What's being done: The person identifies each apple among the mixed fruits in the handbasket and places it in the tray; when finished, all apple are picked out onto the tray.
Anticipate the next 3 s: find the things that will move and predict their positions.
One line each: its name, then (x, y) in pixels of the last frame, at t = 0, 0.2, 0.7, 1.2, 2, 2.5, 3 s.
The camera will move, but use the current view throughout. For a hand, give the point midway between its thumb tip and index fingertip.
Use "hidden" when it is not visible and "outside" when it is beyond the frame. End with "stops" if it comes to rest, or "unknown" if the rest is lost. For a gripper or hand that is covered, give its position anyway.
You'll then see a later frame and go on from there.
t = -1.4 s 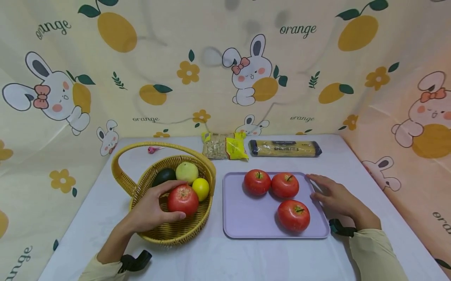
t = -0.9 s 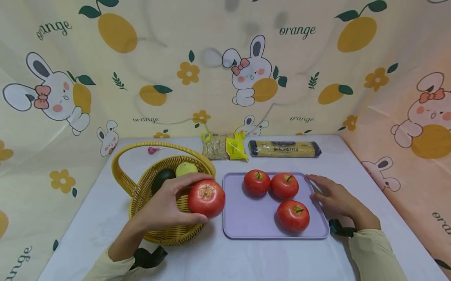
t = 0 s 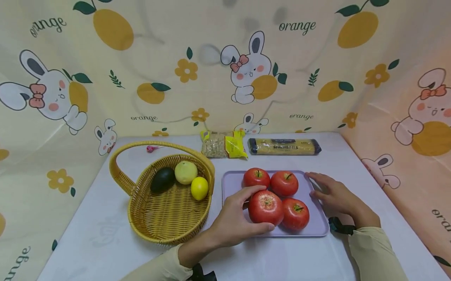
left hand: (275, 205) (276, 203) (272, 205) (270, 206) (267, 204) (267, 203) (198, 178)

